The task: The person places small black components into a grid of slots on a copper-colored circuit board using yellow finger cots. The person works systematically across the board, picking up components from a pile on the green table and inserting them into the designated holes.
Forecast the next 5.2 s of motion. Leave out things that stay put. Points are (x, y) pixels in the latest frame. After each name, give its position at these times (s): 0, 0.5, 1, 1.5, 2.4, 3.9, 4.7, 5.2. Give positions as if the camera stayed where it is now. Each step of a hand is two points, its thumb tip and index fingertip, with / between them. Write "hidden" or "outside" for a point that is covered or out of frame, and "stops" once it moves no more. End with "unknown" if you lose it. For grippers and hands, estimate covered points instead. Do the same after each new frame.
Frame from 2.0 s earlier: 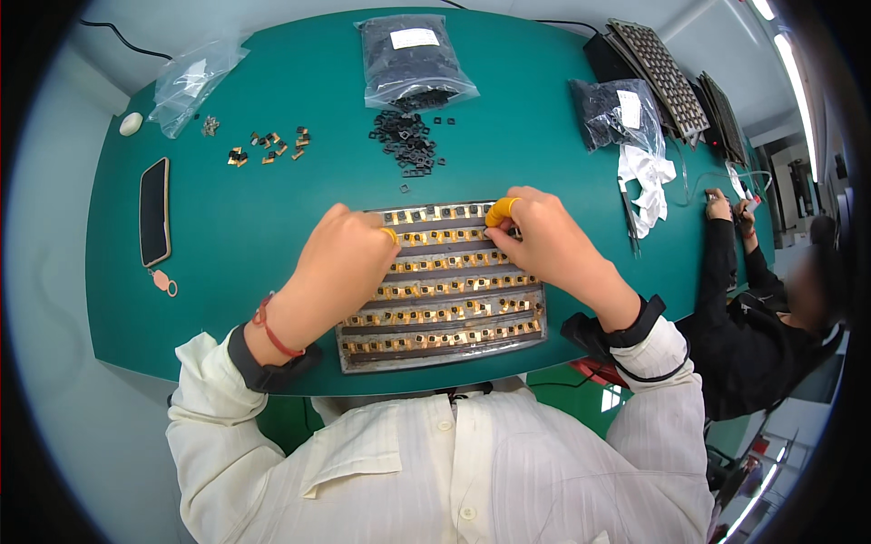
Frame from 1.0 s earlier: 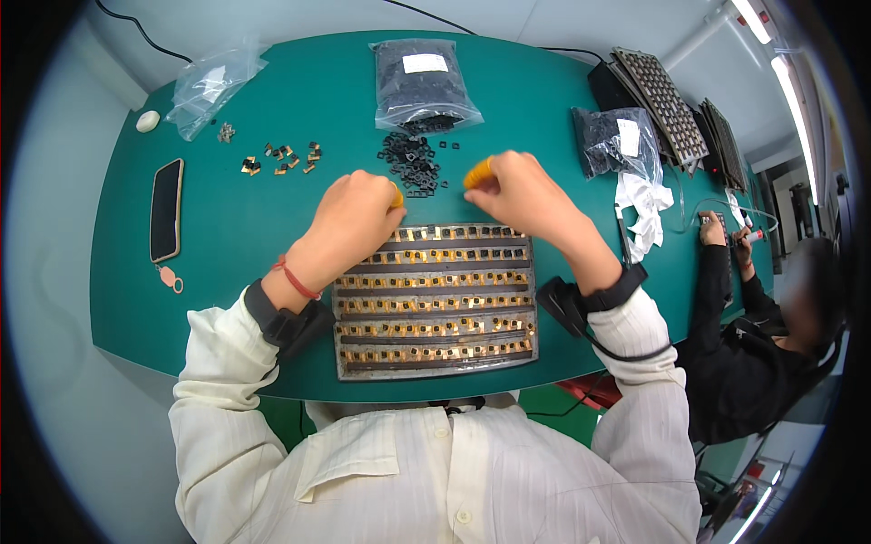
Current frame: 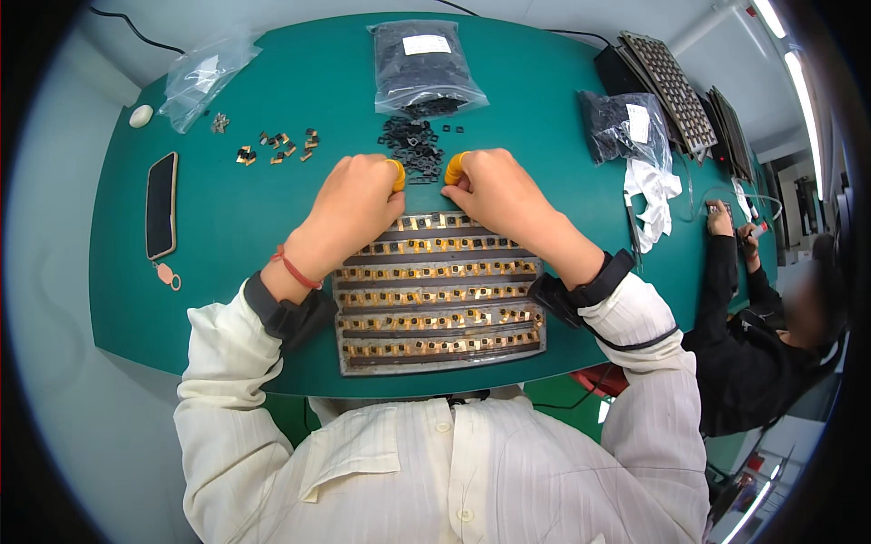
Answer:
small black square frame: (401, 190) (416, 239) (417, 259) hidden hidden hidden hidden hidden
small black square frame: (446, 186) (463, 204) (461, 243) (461, 247) hidden hidden hidden hidden
small black square frame: hidden hidden hidden hidden (444, 181) (448, 244) hidden hidden
left hand: (397, 191)/(388, 184) (409, 243)/(401, 237) (420, 279)/(392, 283) (405, 197)/(397, 185) (382, 197)/(372, 190) (436, 280)/(405, 282) (413, 195)/(400, 188) (390, 189)/(377, 182)
right hand: (450, 191)/(457, 181) (471, 207)/(475, 197) (468, 247)/(481, 244) (452, 264)/(488, 268) (454, 183)/(456, 173) (461, 246)/(461, 237) (453, 197)/(462, 187) (446, 193)/(452, 185)

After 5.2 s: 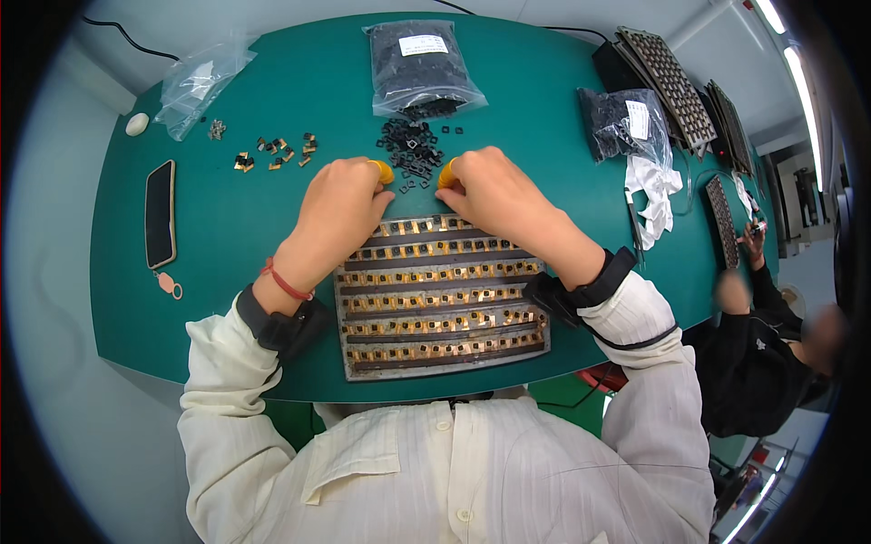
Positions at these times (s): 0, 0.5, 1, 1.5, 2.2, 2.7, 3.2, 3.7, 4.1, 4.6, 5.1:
small black square frame: (403, 189) (407, 186) (448, 245) (443, 262) hidden hidden hidden hidden hidden hidden hidden
small black square frame: (440, 190) (442, 190) (441, 188) (534, 259) (532, 272) hidden hidden hidden hidden hidden hidden
small black square frame: hidden hidden hidden hidden hidden hidden (380, 197) (343, 262) (349, 279) (340, 276) hidden
small black square frame: hidden hidden hidden hidden hidden hidden hidden (419, 186) (430, 185) (524, 255) (520, 268)
left hand: (389, 193)/(377, 186) (404, 188)/(394, 182) (438, 250)/(434, 242) (443, 273)/(415, 274) (444, 273)/(412, 271) (404, 182)/(399, 168) (376, 200)/(365, 192) (339, 266)/(334, 253) (346, 283)/(340, 272) (351, 304)/(321, 314) (348, 304)/(311, 314)
right hand: (446, 195)/(452, 186) (449, 192)/(457, 183) (446, 192)/(452, 179) (538, 266)/(543, 253) (520, 291)/(546, 299) (524, 282)/(551, 280) (434, 184)/(443, 171) (424, 189)/(434, 181) (431, 190)/(438, 180) (524, 259)/(533, 248) (519, 280)/(539, 277)

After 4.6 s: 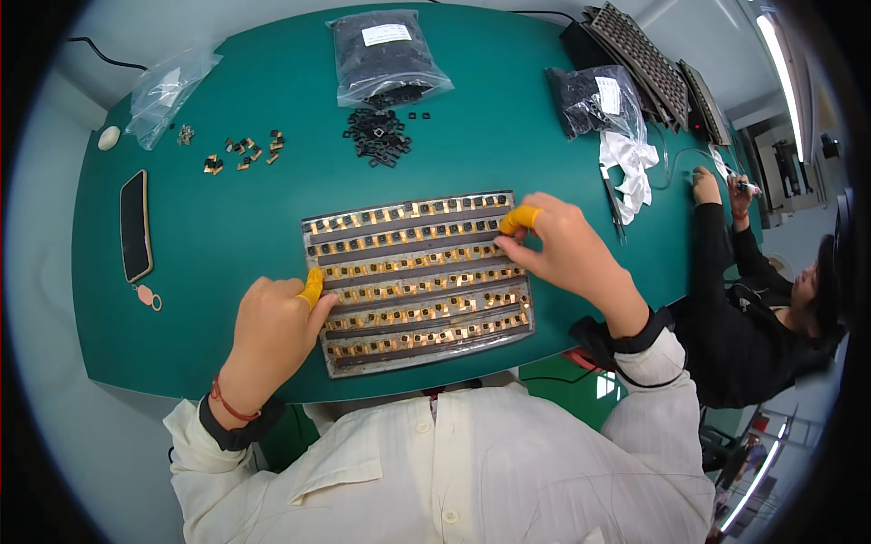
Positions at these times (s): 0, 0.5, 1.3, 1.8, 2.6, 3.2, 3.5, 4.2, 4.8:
small black square frame: hidden hidden hidden (367, 185) (340, 208) (338, 277) (332, 271) hidden hidden
small black square frame: hidden hidden hidden (402, 177) (404, 173) (470, 225) (494, 250) (486, 251) hidden
left hand: (329, 299)/(300, 311) (325, 298)/(289, 311) (377, 176)/(362, 167) (353, 183)/(338, 179) (336, 212)/(332, 201) (338, 288)/(314, 291) (347, 300)/(312, 314) (327, 156)/(316, 153) (363, 186)/(357, 169)
right hand: (502, 240)/(510, 228) (498, 262)/(519, 257) (476, 202)/(486, 190) (406, 180)/(411, 167) (407, 177)/(415, 165) (476, 228)/(477, 216) (501, 256)/(503, 244) (481, 261)/(511, 269) (455, 187)/(461, 174)

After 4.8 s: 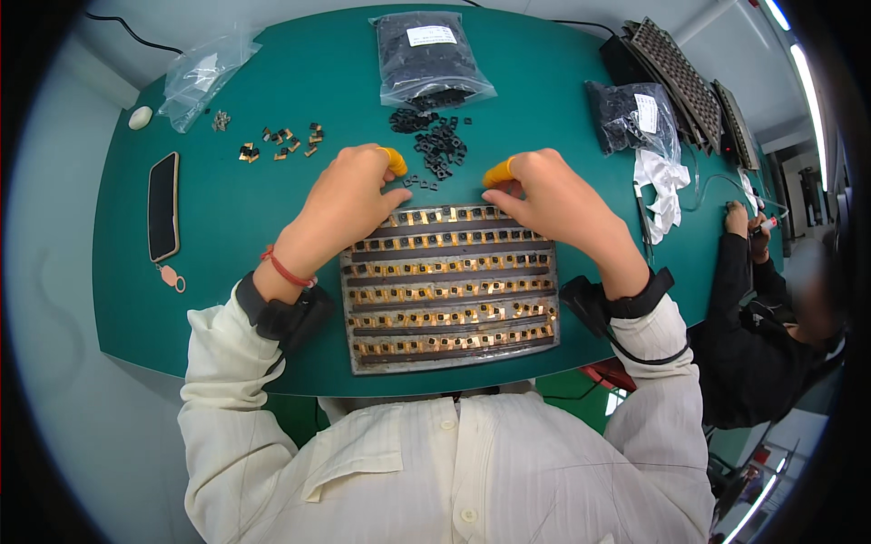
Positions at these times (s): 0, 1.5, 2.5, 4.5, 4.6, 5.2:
left hand: (399, 188)/(393, 170) (380, 191)/(374, 184) (391, 302)/(356, 309) (391, 282)/(379, 281) (392, 281)/(379, 283) (409, 270)/(385, 277)
right hand: (492, 195)/(497, 182) (521, 265)/(525, 255) (464, 206)/(467, 190) (487, 286)/(510, 297) (490, 284)/(514, 296) (497, 278)/(517, 289)

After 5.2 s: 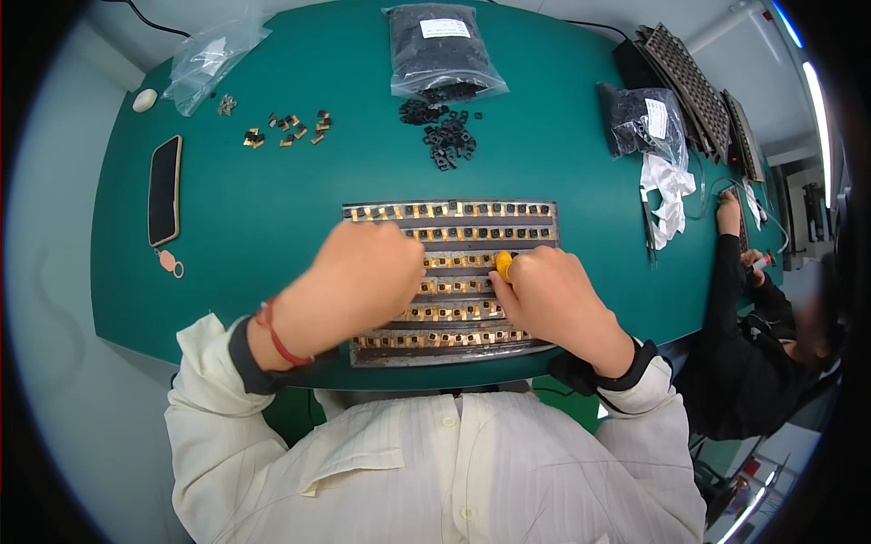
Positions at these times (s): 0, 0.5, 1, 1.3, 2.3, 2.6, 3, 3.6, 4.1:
small black square frame: hidden (450, 165) (407, 176) (408, 174) (416, 260) (412, 263) hidden hidden hidden
small black square frame: hidden hidden (457, 167) (457, 174) (491, 237) (493, 260) (483, 260) hidden hidden
small black square frame: hidden hidden hidden hidden hidden hidden hidden (436, 177) (413, 183)
left hand: (412, 264)/(387, 270) (440, 167)/(430, 159) (400, 179)/(400, 168) (403, 175)/(397, 165) (411, 265)/(402, 255) (420, 292)/(383, 295) (419, 224)/(402, 214) (427, 179)/(427, 170) (402, 181)/(398, 168)
right hand: (500, 275)/(520, 287) (488, 178)/(489, 168) (466, 169)/(469, 158) (469, 173)/(471, 164) (496, 240)/(500, 228) (500, 268)/(506, 257) (477, 282)/(509, 287) (469, 174)/(475, 164) (460, 175)/(459, 164)

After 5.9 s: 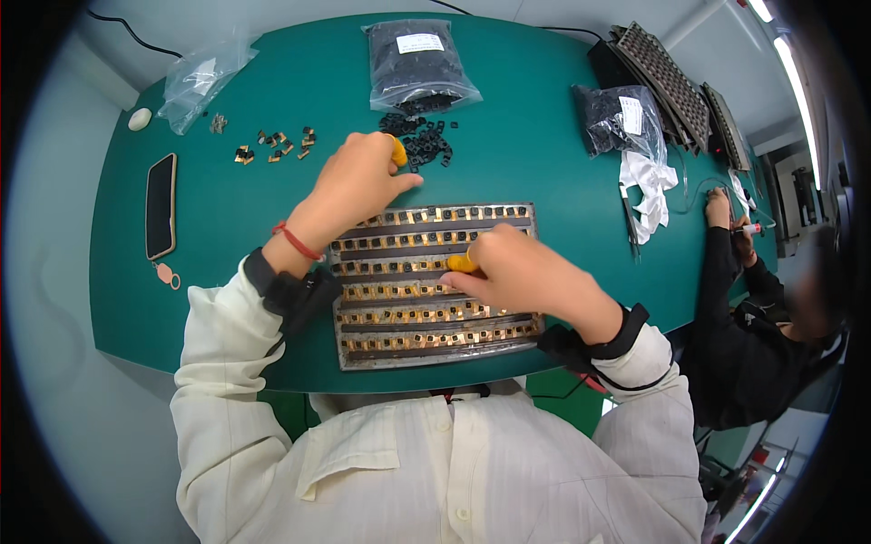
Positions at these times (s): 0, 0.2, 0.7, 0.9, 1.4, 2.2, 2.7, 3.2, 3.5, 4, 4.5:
small black square frame: hidden hidden (402, 182) (402, 182) (407, 182) (425, 265) hidden hidden hidden hidden hidden
small black square frame: hidden hidden (441, 183) (441, 183) (439, 180) (436, 263) (439, 264) hidden hidden hidden hidden
small black square frame: hidden hidden hidden hidden hidden hidden hidden hidden (396, 184) (402, 183) (386, 200)
left hand: (411, 178)/(392, 166) (417, 180)/(401, 170) (384, 182)/(378, 168) (395, 186)/(392, 167) (403, 184)/(395, 176) (417, 303)/(411, 302) (407, 182)/(395, 167) (405, 172)/(397, 165) (382, 184)/(376, 173) (398, 186)/(390, 177) (380, 206)/(373, 195)
right hand: (452, 273)/(481, 272) (470, 190)/(480, 182) (448, 189)/(451, 175) (456, 186)/(457, 172) (444, 183)/(451, 176) (444, 270)/(453, 262) (458, 290)/(471, 288) (454, 174)/(463, 166) (436, 170)/(443, 159) (465, 166)/(463, 158) (442, 177)/(449, 166)

